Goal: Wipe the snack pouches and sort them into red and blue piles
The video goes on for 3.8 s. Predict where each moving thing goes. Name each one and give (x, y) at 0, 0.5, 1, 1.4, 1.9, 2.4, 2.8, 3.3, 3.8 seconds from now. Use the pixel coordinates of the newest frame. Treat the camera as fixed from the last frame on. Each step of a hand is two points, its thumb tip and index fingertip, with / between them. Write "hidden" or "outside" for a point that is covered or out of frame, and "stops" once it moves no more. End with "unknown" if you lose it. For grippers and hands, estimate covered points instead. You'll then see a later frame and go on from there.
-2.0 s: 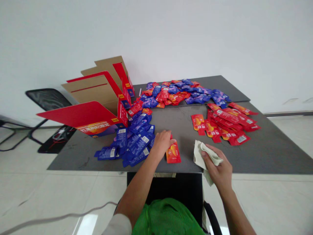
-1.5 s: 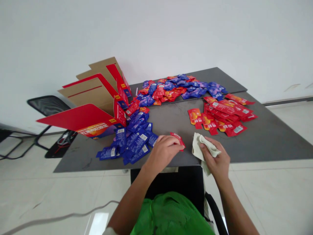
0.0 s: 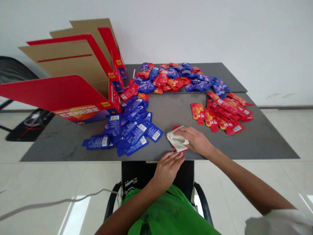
white cloth: (177, 139) (178, 148) (184, 122) (180, 131) (178, 150) (184, 123) (180, 133) (210, 138) (216, 149)
red snack pouch: (179, 140) (180, 137) (180, 139) (180, 142) (181, 137) (181, 140) (181, 141) (181, 136) (182, 134)
left hand: (182, 162)/(186, 159) (182, 161)/(185, 161) (181, 161)/(186, 159) (181, 161)/(185, 159) (182, 161)/(184, 162) (182, 161)/(186, 160) (181, 161)/(185, 159) (188, 148)/(186, 139) (190, 139)/(179, 132)
right hand: (180, 142)/(173, 135) (183, 150)/(174, 142) (185, 123)/(182, 113) (182, 135)/(176, 127) (183, 152)/(174, 144) (185, 125)/(182, 114) (181, 135)/(176, 127) (209, 138)/(211, 128) (216, 146)/(217, 140)

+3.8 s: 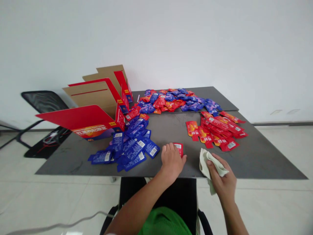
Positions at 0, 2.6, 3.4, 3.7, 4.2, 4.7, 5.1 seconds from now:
red snack pouch: (179, 150) (192, 118) stops
red snack pouch: hidden hidden hidden (174, 106) (169, 96) (183, 154) (180, 157)
left hand: (185, 155)/(175, 148) (195, 119)/(192, 118) (177, 112)/(174, 106) (175, 108)/(173, 106) (166, 90)/(167, 91) (188, 137)/(186, 142) (182, 148)/(178, 137)

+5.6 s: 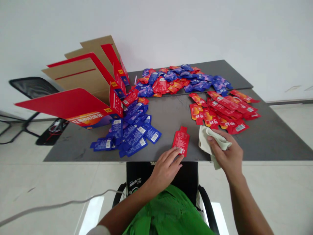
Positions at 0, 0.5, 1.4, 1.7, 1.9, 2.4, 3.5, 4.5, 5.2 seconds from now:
white cloth: (211, 142) (179, 130) (177, 149) (181, 124) (182, 141) (185, 127) (179, 135) (218, 151) (217, 149)
left hand: (181, 165)/(186, 156) (178, 163)/(184, 159) (178, 162)/(180, 163) (178, 162)/(182, 159) (179, 161)/(182, 160) (179, 161)/(183, 160) (178, 162)/(183, 160) (187, 135)/(185, 127) (184, 165)/(186, 156)
right hand: (209, 137)/(212, 131) (183, 131)/(178, 124) (184, 150)/(174, 143) (184, 127)/(178, 119) (186, 141)/(177, 132) (188, 128)/(182, 117) (182, 135)/(176, 127) (216, 146)/(221, 139) (214, 142)/(217, 136)

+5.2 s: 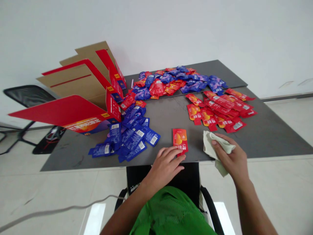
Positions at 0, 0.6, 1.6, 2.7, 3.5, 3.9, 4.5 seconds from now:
white cloth: (216, 148) (177, 133) (179, 143) (177, 120) (214, 148) (214, 148) (211, 150)
red snack pouch: (180, 140) (179, 144) (178, 139) (180, 141) (180, 137) (178, 132) (211, 99)
left hand: (184, 167)/(186, 158) (182, 168)/(186, 162) (183, 165)/(186, 163) (184, 166)/(187, 164) (195, 148)/(181, 132) (179, 141)/(178, 143) (209, 102)/(212, 112)
right hand: (213, 142)/(216, 135) (181, 135)/(173, 128) (182, 144)/(174, 134) (179, 121)/(175, 113) (212, 142)/(217, 135) (212, 143)/(215, 135) (211, 146)/(210, 139)

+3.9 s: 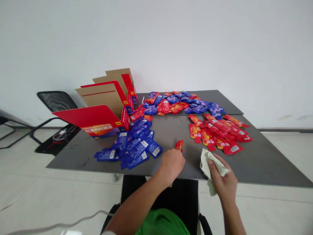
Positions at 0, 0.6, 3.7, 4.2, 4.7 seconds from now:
red snack pouch: (179, 147) (208, 122) hidden hidden hidden
left hand: (180, 156)/(178, 158) (207, 124)/(209, 133) (162, 104)/(160, 101) unknown

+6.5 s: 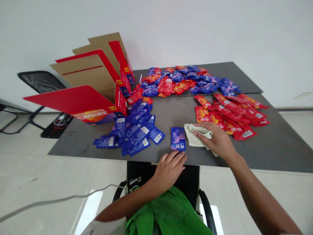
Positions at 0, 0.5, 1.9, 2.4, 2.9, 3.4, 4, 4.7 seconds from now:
white cloth: (197, 135) (176, 130) (175, 129) (174, 148) (190, 113) (194, 116) stops
left hand: (184, 167)/(186, 157) (177, 166)/(183, 160) (177, 165)/(183, 160) (179, 164)/(183, 161) (183, 163)/(183, 157) (191, 164)/(181, 139) (187, 166)/(187, 147) (183, 166)/(186, 157)
right hand: (196, 134)/(194, 126) (178, 131)/(172, 126) (177, 130)/(172, 124) (178, 147)/(169, 141) (189, 115)/(189, 106) (192, 114)/(193, 107) stops

